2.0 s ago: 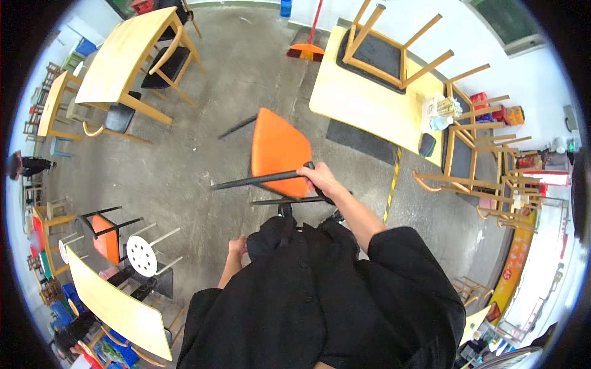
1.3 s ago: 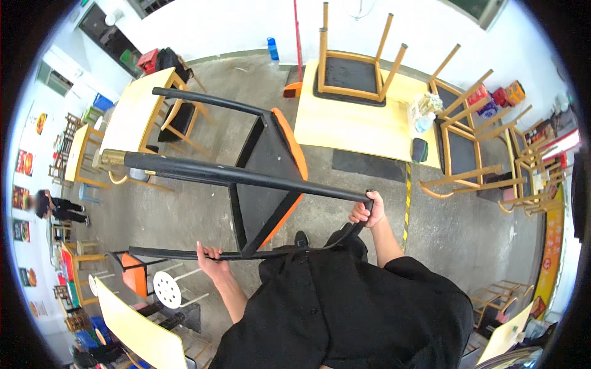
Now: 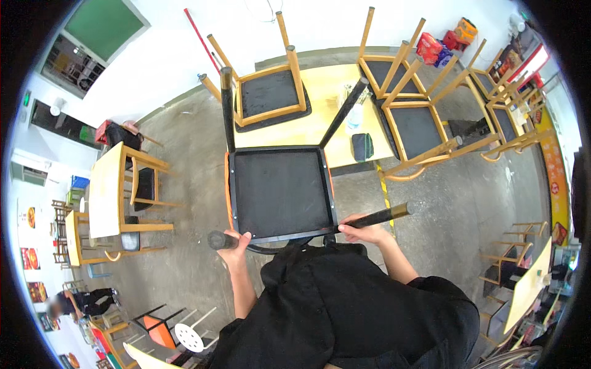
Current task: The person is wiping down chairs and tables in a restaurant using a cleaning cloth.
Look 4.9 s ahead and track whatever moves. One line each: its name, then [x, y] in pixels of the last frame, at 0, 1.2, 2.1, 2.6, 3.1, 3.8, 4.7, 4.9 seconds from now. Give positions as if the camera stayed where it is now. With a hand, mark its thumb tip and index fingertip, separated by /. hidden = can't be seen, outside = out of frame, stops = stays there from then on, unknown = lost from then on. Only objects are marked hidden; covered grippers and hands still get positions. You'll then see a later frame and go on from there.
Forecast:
black-framed chair with orange seat: [281, 192] [272, 157] [274, 150] stops
dark gray cleaning cloth with green edge: [362, 147] [362, 147] [362, 147] [362, 147] [362, 147] [361, 145] [375, 197] [382, 236]
left hand: [247, 233]/[238, 241] [236, 200]/[235, 201] [241, 191]/[240, 193] [239, 192]/[238, 193] [236, 193]/[233, 195] [279, 208]/[278, 226] [306, 197]/[302, 197] [284, 198]/[278, 202]
right hand: [339, 227]/[340, 226] [311, 193]/[316, 188] [316, 181]/[321, 178] [312, 182]/[319, 176] [316, 187]/[321, 167] [354, 156]/[361, 141] [376, 201]/[380, 191] [383, 234]/[390, 235]

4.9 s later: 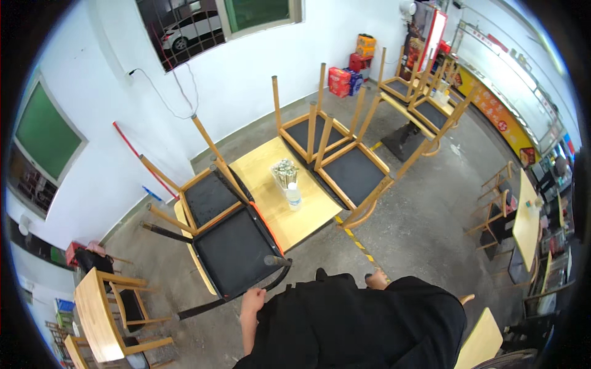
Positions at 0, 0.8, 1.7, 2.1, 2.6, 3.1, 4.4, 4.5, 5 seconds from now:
dark gray cleaning cloth with green edge: [369, 278] [375, 336] [405, 340] outside outside outside outside outside outside
left hand: [265, 289]/[261, 293] [288, 299]/[285, 291] [341, 307]/[340, 286] [375, 328]/[384, 310] [407, 325]/[418, 311] [414, 296]/[416, 287] [465, 366]/[466, 365] outside outside
right hand: [369, 276]/[376, 273] [369, 341]/[379, 337] [402, 346]/[410, 341] outside outside outside outside outside outside

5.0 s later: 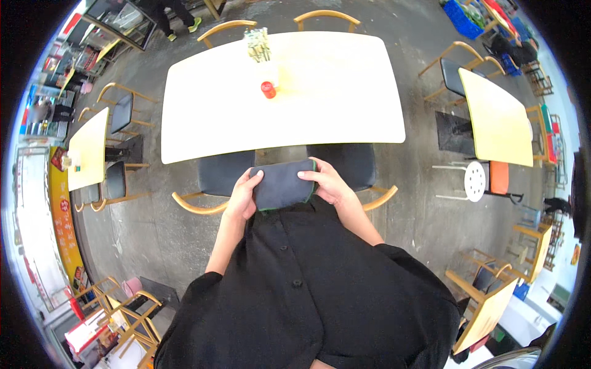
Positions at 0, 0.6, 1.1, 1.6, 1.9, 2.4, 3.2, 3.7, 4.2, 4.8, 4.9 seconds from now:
dark gray cleaning cloth with green edge: [283, 185] [314, 172] [281, 143] [285, 131] [280, 127] [283, 127] [314, 128] [314, 127] [283, 125] [212, 134] [203, 139]
left hand: [259, 171]/[264, 167] [299, 154]/[302, 152] [260, 136]/[263, 128] [228, 153]/[230, 158] [203, 197]/[208, 201] [212, 226]/[219, 230] [224, 201]/[223, 204] [209, 214]/[208, 216] [208, 223]/[208, 224] [209, 231]/[212, 234] [209, 227]/[212, 230]
right hand: [299, 174]/[296, 165] [336, 167]/[335, 160] [296, 131]/[298, 125] [304, 134]/[319, 130] [272, 133]/[285, 120] [263, 138]/[273, 118] [300, 149]/[307, 125] [296, 136]/[309, 117] [265, 136]/[275, 115] [210, 155]/[199, 141] [200, 160]/[189, 147]

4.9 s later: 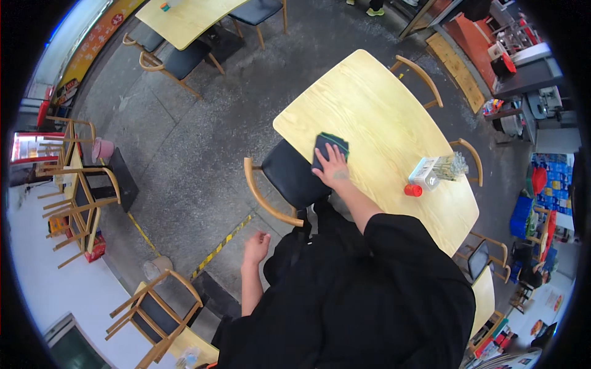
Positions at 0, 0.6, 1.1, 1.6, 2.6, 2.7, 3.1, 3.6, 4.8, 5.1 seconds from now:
dark gray cleaning cloth with green edge: [330, 152] [295, 122] [383, 88] [355, 97] [377, 98] [370, 96] [372, 67] [288, 128] [323, 137] [331, 165]
left hand: [268, 235]/[264, 235] [293, 214]/[288, 213] [313, 188]/[308, 186] [308, 209]/[303, 207] [326, 180]/[323, 156] [325, 180]/[321, 157] [331, 179]/[326, 156] [328, 182]/[322, 159] [308, 213]/[300, 219] [292, 208]/[285, 212]
right hand: [314, 170]/[317, 148] [294, 139]/[287, 122] [372, 93]/[376, 81] [349, 105]/[345, 91] [370, 103]/[375, 86] [361, 100]/[363, 83] [360, 61]/[368, 51] [289, 130]/[279, 118] [316, 150]/[314, 128] [324, 179]/[325, 158]

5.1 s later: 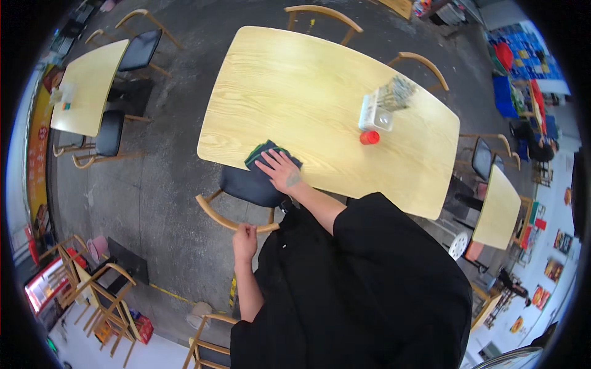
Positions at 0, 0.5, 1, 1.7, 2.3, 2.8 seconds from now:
dark gray cleaning cloth with green edge: [272, 161] [362, 177] [363, 177] [429, 198] [388, 185] [408, 136]
left hand: [254, 225]/[252, 231] [249, 244]/[243, 253] [257, 239]/[255, 247] [320, 194]/[313, 192] [336, 188]/[321, 171] [336, 196]/[318, 167]
right hand: [270, 180]/[257, 162] [356, 187]/[358, 168] [351, 187]/[354, 166] [420, 199]/[433, 190] [380, 198]/[382, 181] [404, 147]/[405, 130]

